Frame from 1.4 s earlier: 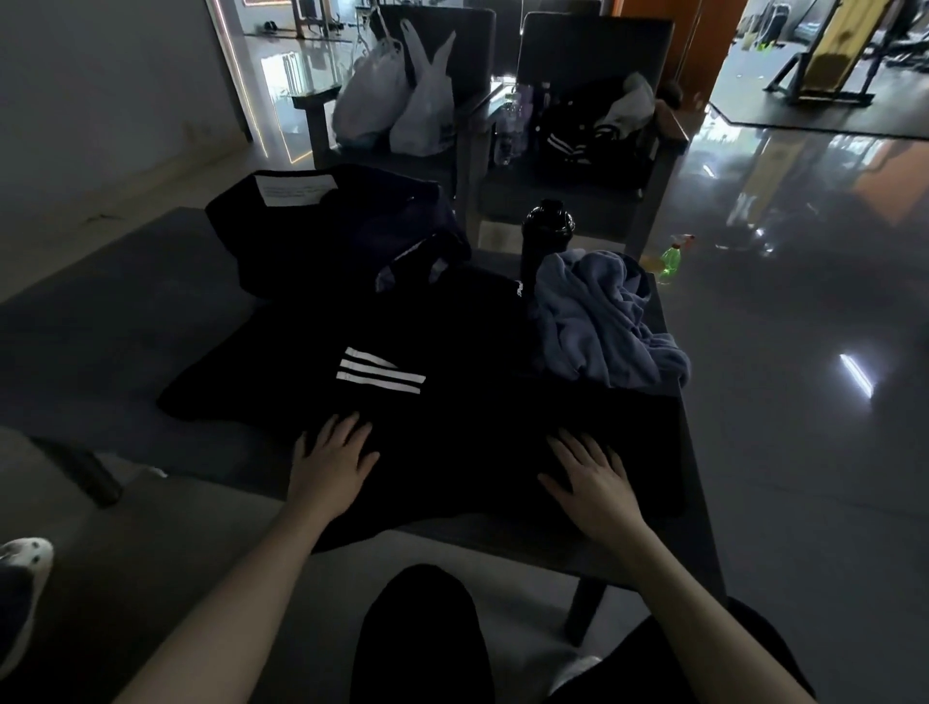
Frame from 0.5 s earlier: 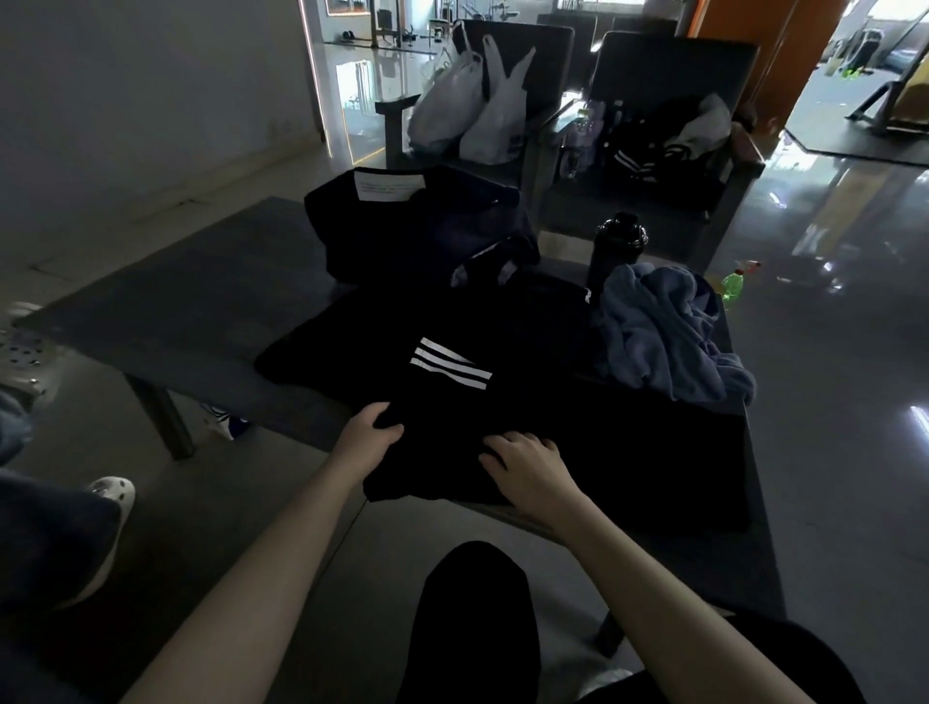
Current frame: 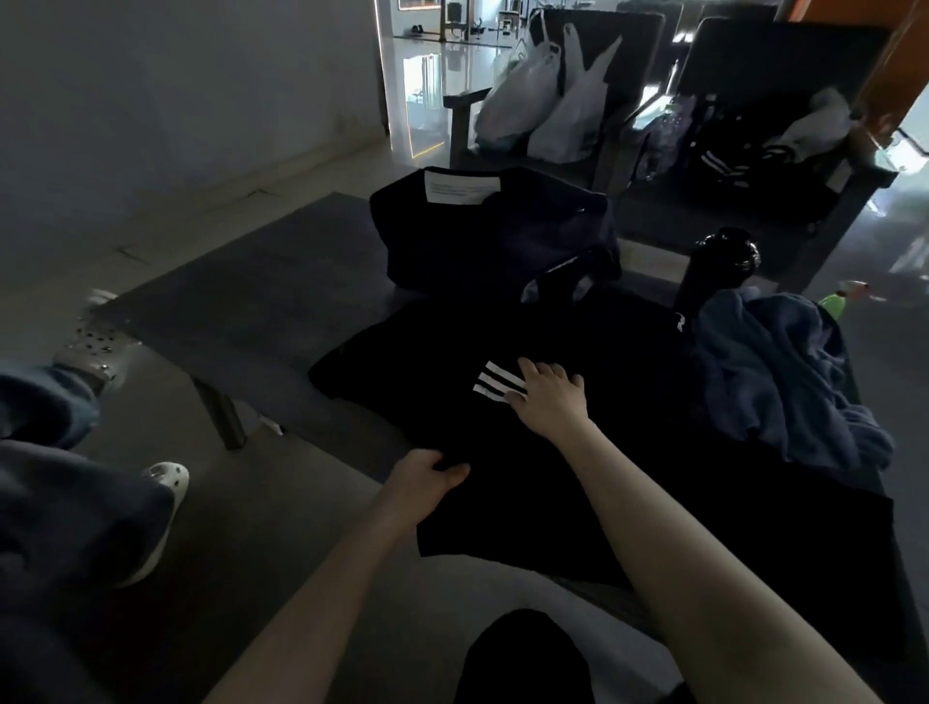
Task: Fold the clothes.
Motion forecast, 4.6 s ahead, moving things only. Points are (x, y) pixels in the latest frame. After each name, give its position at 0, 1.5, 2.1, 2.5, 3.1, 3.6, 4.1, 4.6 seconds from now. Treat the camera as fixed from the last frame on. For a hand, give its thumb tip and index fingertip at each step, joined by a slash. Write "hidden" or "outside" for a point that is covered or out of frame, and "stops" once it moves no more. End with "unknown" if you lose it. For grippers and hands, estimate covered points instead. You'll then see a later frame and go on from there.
black shorts with white stripes: (610, 501) (603, 504) (599, 505) (622, 504) (628, 504) (633, 508) (621, 512) (630, 510)
left hand: (465, 464)/(465, 470) (424, 476)/(418, 480) (391, 479)/(387, 464) (416, 481)/(443, 436) (461, 403)/(446, 406) (467, 394)/(439, 422) (554, 492)/(539, 452) (574, 499)/(540, 469)
right hand: (509, 390)/(522, 358) (507, 420)/(512, 402) (525, 577)/(522, 504) (543, 529)/(544, 512) (558, 494)/(567, 487) (591, 499)/(600, 534) (592, 520)/(598, 491) (761, 563)/(786, 537)

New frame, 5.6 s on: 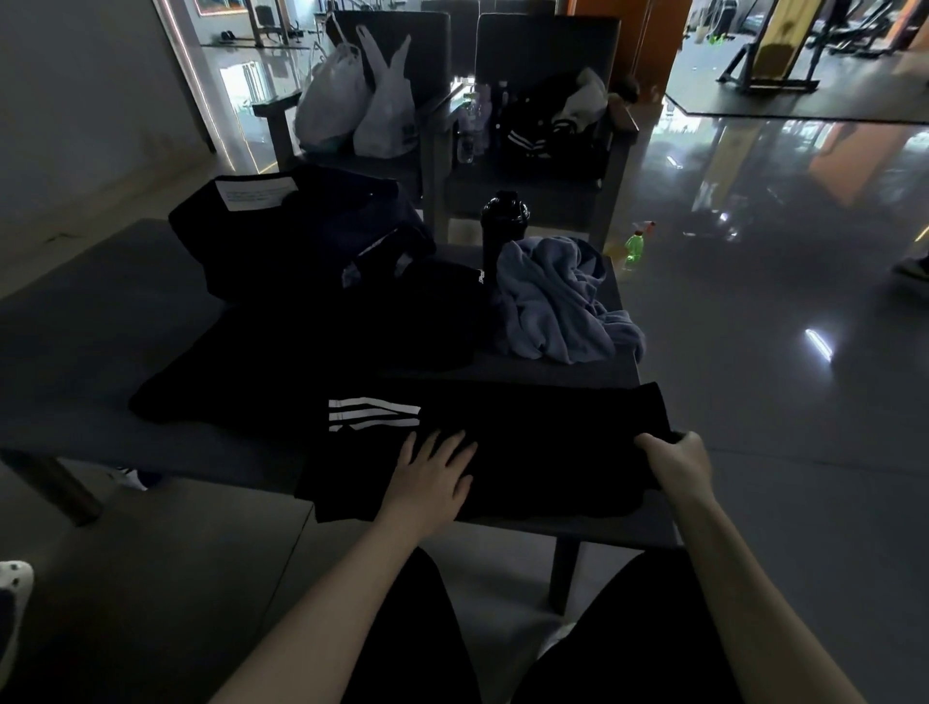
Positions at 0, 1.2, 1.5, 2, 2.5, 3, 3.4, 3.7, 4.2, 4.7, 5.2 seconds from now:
black shorts with white stripes: (491, 450) (442, 440) (451, 441) (489, 449) (494, 462) (503, 461) (491, 443) (495, 438) (505, 439) stops
left hand: (472, 476)/(471, 446) (456, 451)/(442, 409) (448, 459)/(440, 436) (468, 456)/(475, 433) (452, 572)/(477, 486) (446, 508)/(470, 480) (438, 447)/(450, 450) (434, 421)/(434, 427) (456, 422)/(425, 403) (439, 406)/(429, 403) (441, 384)/(432, 400)
right hand: (635, 441)/(649, 447) (473, 437)/(483, 422) (478, 427)/(479, 390) (507, 460)/(527, 420) (525, 491)/(559, 478) (628, 539)/(557, 465) (553, 518)/(535, 451) (543, 427)/(549, 443) (571, 418)/(563, 424) (590, 425)/(586, 430) (574, 391)/(576, 398)

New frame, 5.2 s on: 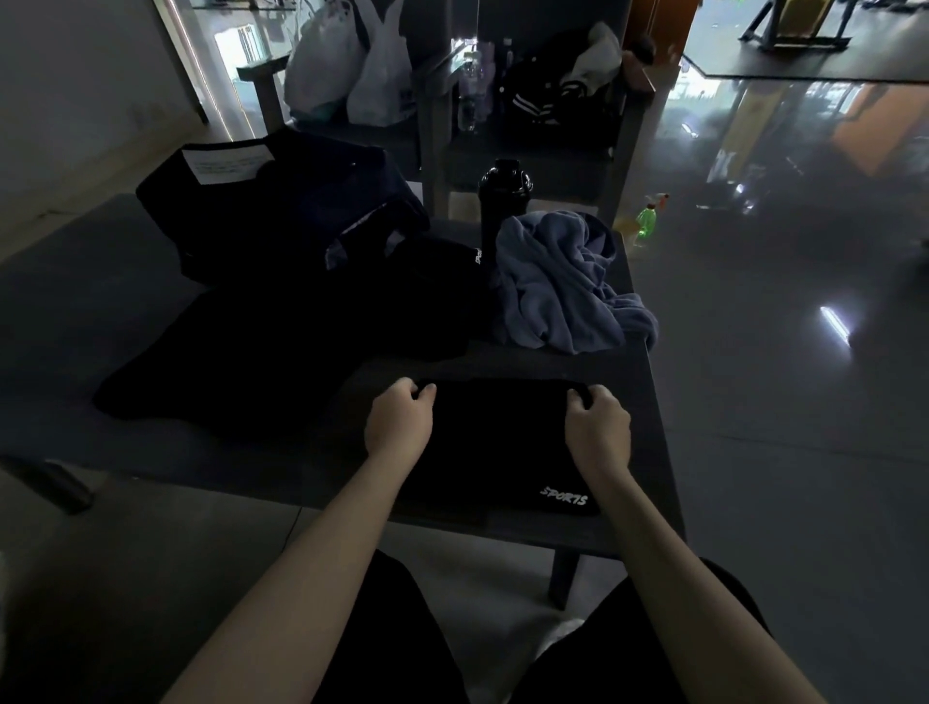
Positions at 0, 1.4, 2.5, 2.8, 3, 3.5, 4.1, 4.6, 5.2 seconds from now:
black shorts with white stripes: (501, 443) (497, 446) (376, 228) (384, 235) (384, 233) (377, 252) (370, 277) stops
black sports T-shirt: (244, 363) (244, 363) (244, 363) (244, 363) (244, 363) (244, 363) (243, 356) (276, 409) (282, 410)
left hand: (430, 379)/(420, 396) (448, 427)/(425, 434) (403, 293)/(367, 294) (391, 282)/(365, 298) (385, 288)/(359, 275) (399, 302)/(391, 282) (305, 402)/(296, 398) (291, 451)/(313, 419) (260, 447)/(279, 439)
right hand: (579, 387)/(580, 394) (542, 418)/(569, 395) (439, 231)/(435, 200) (447, 264)/(476, 247) (464, 263)/(465, 231) (419, 282)/(430, 262) (358, 366)/(344, 330) (399, 453)/(373, 438) (365, 483)/(376, 435)

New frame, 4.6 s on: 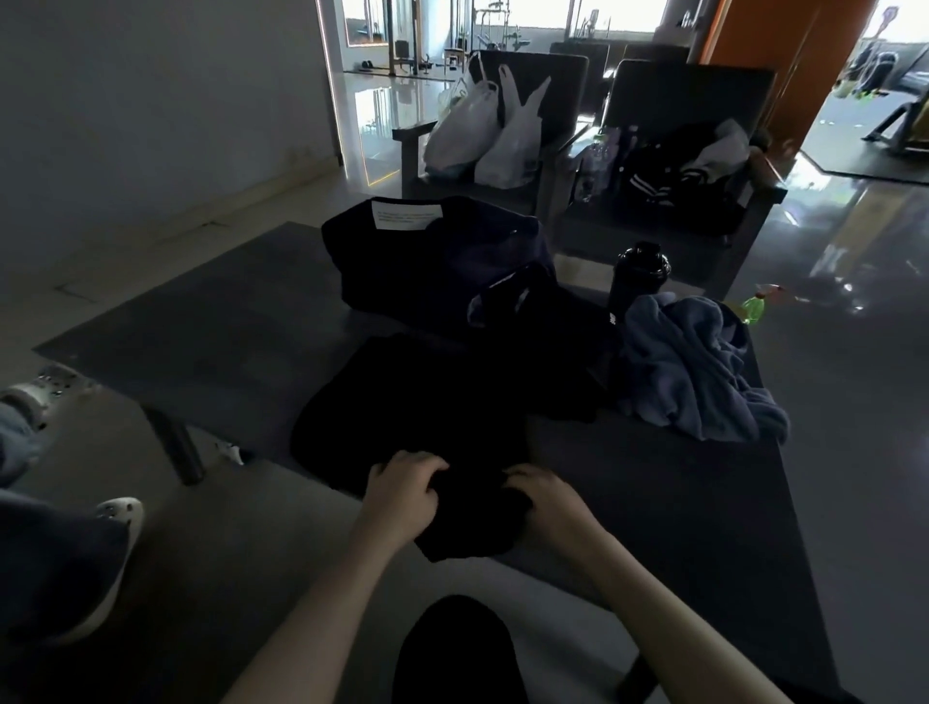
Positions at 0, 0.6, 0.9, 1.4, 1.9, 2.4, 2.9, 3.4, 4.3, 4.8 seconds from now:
black sports T-shirt: (421, 435) (431, 439) (446, 448) (476, 505) (573, 496) (653, 505) (628, 447) (610, 391) (592, 465) (592, 494)
left hand: (434, 478)/(453, 452) (408, 468)/(422, 464) (430, 495)/(416, 473) (412, 398)/(390, 425) (494, 356)/(492, 381) (543, 349)/(528, 351) (522, 289)/(510, 291) (530, 247)/(525, 235) (520, 440)/(497, 418) (441, 496)/(406, 475)
right hand: (523, 502)/(497, 481) (502, 525)/(506, 480) (542, 437)/(533, 445) (596, 422)/(594, 446) (823, 385)/(814, 423) (894, 372)/(906, 400) (847, 307)/(841, 349) (777, 273)/(777, 282) (662, 499)/(668, 473) (712, 590)/(732, 554)

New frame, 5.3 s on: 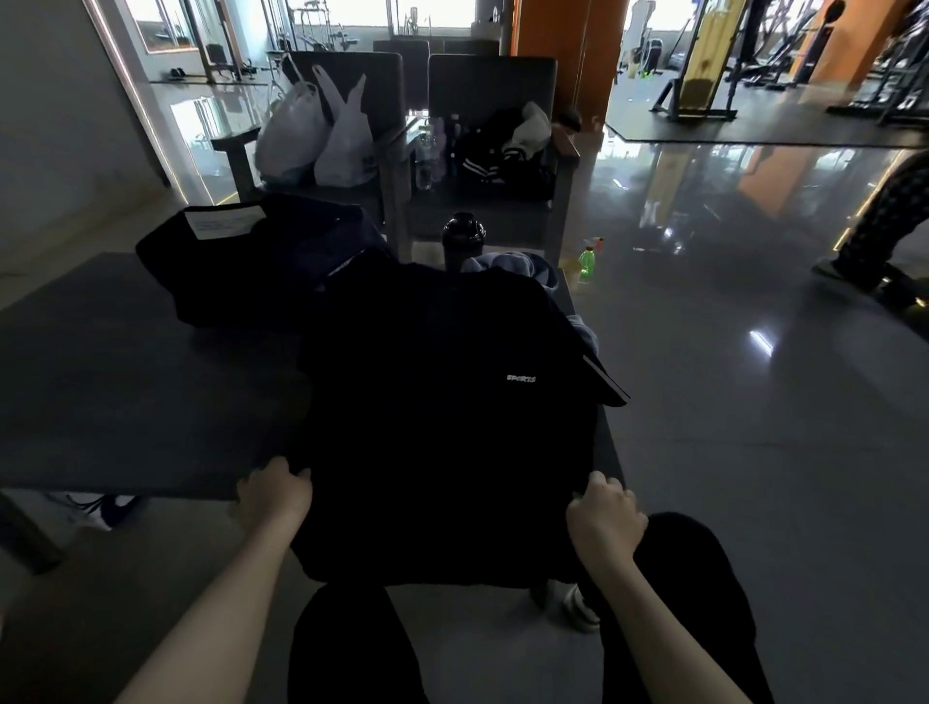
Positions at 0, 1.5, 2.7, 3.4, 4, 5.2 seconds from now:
black sports T-shirt: (447, 433) (432, 428) (447, 403) (454, 390) (450, 382) (447, 387)
left hand: (303, 466)/(286, 473) (286, 474)/(280, 479) (284, 411)/(295, 436) (324, 400)/(295, 396) (314, 325)/(314, 332) (288, 423)/(280, 424)
right hand: (585, 491)/(591, 485) (583, 483)/(586, 485) (592, 426)/(590, 439) (573, 399)/(573, 402) (602, 368)/(592, 370) (598, 470)/(601, 461)

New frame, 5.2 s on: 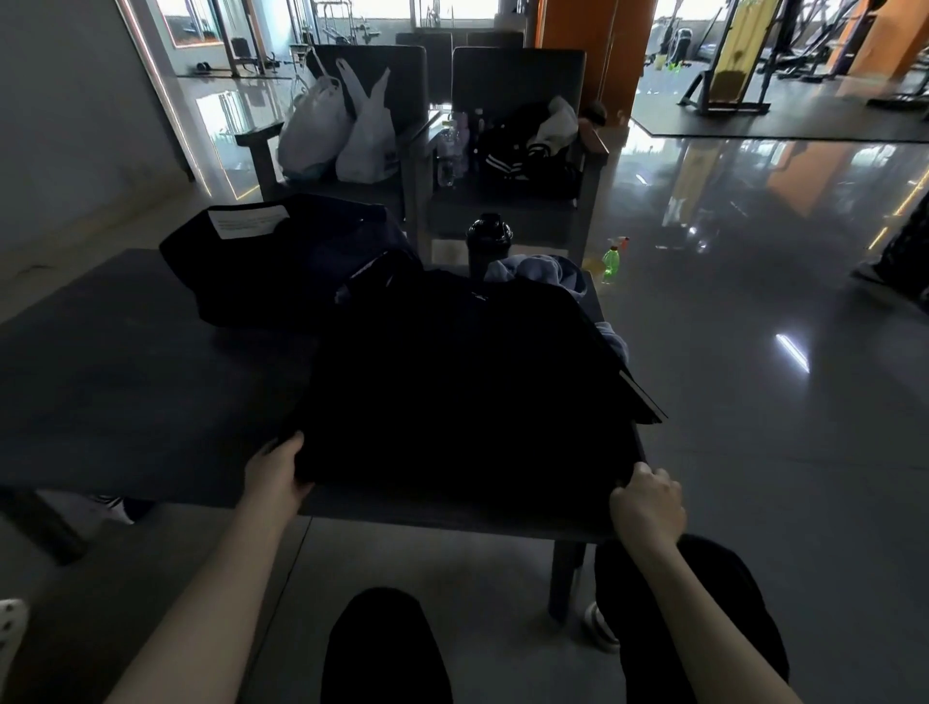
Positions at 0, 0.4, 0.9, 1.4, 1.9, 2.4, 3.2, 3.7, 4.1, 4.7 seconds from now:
black sports T-shirt: (472, 399) (467, 415) (462, 426) (462, 431) (461, 432) (471, 424) (459, 428) (460, 415) (460, 420) (466, 423)
left hand: (308, 432)/(300, 431) (298, 423)/(288, 458) (364, 458)/(360, 427) (486, 423)/(486, 404) (604, 355)/(602, 339) (607, 334)/(604, 335) (559, 342)/(527, 349) (578, 309)/(577, 306) (563, 312)/(559, 305) (569, 320)/(581, 315)
right hand: (631, 492)/(634, 482) (655, 492)/(644, 482) (627, 496)/(631, 453) (644, 433)/(661, 416) (641, 417)/(640, 418) (668, 371)/(664, 375) (601, 434)/(588, 416) (605, 426)/(611, 419) (602, 417)/(619, 423) (624, 416)/(629, 422)

